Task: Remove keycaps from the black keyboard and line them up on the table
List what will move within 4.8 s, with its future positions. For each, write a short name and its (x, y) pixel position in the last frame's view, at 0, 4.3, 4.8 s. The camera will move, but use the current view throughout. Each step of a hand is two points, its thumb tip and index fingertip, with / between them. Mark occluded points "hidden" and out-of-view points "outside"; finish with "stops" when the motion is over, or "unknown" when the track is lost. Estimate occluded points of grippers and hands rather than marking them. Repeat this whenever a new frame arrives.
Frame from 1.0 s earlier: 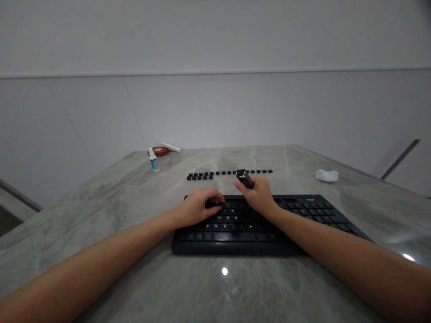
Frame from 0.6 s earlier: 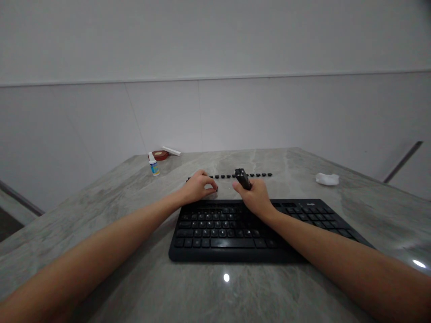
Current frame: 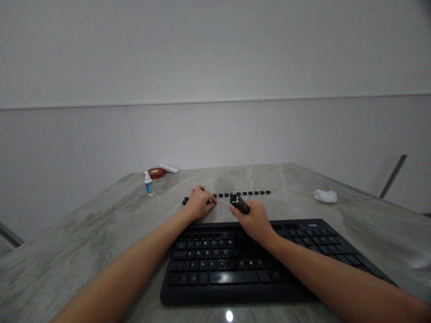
black keycap: (212, 201) (213, 210) (213, 210)

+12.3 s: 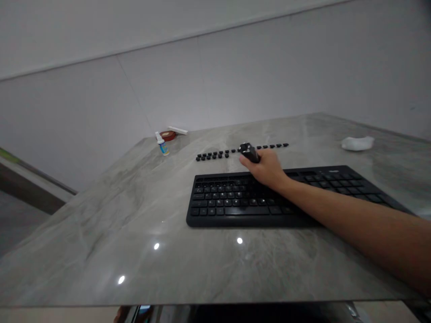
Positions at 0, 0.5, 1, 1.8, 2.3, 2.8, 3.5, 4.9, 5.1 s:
black keycap puller: (250, 153) (246, 184) (256, 187) (254, 194) (253, 198) (252, 197) (246, 197) stops
right hand: (242, 159)/(258, 168) (242, 174)/(248, 180) (246, 174)/(253, 180) (242, 181)/(246, 184) (242, 182)/(248, 185) (242, 182)/(247, 185) (244, 184)/(248, 187) stops

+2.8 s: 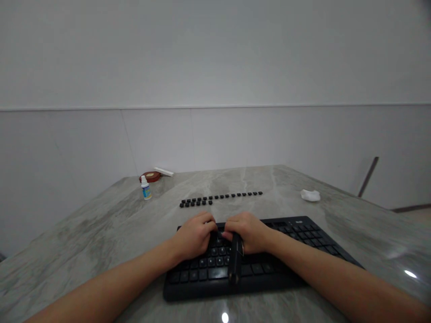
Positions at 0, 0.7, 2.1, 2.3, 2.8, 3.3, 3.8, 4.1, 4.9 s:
black keycap puller: (236, 256) (231, 255) (230, 256) (228, 256) (234, 255) (234, 255) (231, 243) (231, 232) (225, 244)
left hand: (208, 233)/(217, 236) (206, 233)/(216, 235) (220, 234)/(222, 239) (220, 233)/(221, 239) (219, 235)/(222, 236) (220, 234)/(223, 239) (221, 235)/(225, 234) (221, 235)/(225, 240) (222, 241)/(228, 239)

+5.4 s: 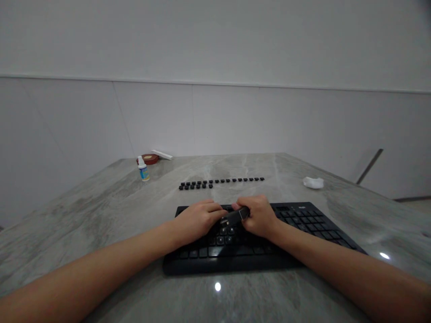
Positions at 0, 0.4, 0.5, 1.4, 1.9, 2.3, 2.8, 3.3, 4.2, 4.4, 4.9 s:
black keycap puller: (235, 217) (237, 214) (237, 215) (223, 210) (223, 207) (223, 185) (220, 175) (216, 187) (219, 175) stops
black keycap: hidden hidden hidden hidden hidden (226, 195) (218, 186) stops
left hand: (222, 218)/(228, 219) (217, 218)/(224, 218) (216, 218)/(222, 218) (215, 212)/(218, 216) (215, 210)/(219, 212) (213, 209)/(214, 211) (213, 209)/(214, 211) (212, 210)/(214, 210) (204, 184)/(204, 181) (207, 185)/(207, 179) (207, 189)/(213, 178)
right hand: (236, 207)/(244, 218) (235, 204)/(244, 216) (234, 205)/(244, 217) (233, 204)/(224, 202) (225, 209)/(222, 211) (228, 195)/(231, 198) (220, 182)/(224, 188) (221, 188)/(218, 189) (223, 178)/(222, 181) stops

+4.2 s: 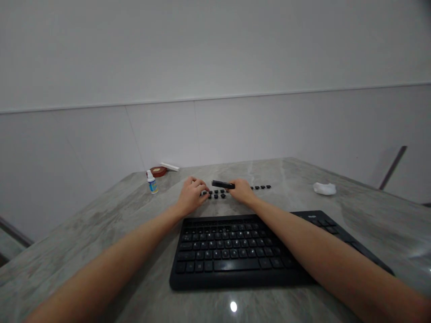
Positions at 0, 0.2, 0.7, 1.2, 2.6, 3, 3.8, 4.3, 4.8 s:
black keycap puller: (224, 185) (223, 183) (224, 184) (223, 188) (220, 188) (219, 190) (219, 191) (218, 192) (238, 176)
black keycap: (216, 196) (216, 196) (216, 196) (216, 196) (209, 196) (207, 195) (212, 194) stops
left hand: (209, 195)/(209, 192) (212, 196)/(211, 190) (212, 199)/(217, 188) (211, 198)/(215, 195) (205, 197)/(213, 195) (199, 197)/(209, 196) (198, 198)/(209, 195) (192, 194)/(200, 188) (207, 209)/(216, 207)
right hand: (227, 188)/(227, 191) (228, 189)/(227, 191) (227, 189)/(227, 192) (226, 195)/(224, 193) (226, 195)/(225, 196) (224, 197)/(224, 198) (223, 197)/(223, 198) (223, 197)/(223, 197) (227, 180)/(230, 197)

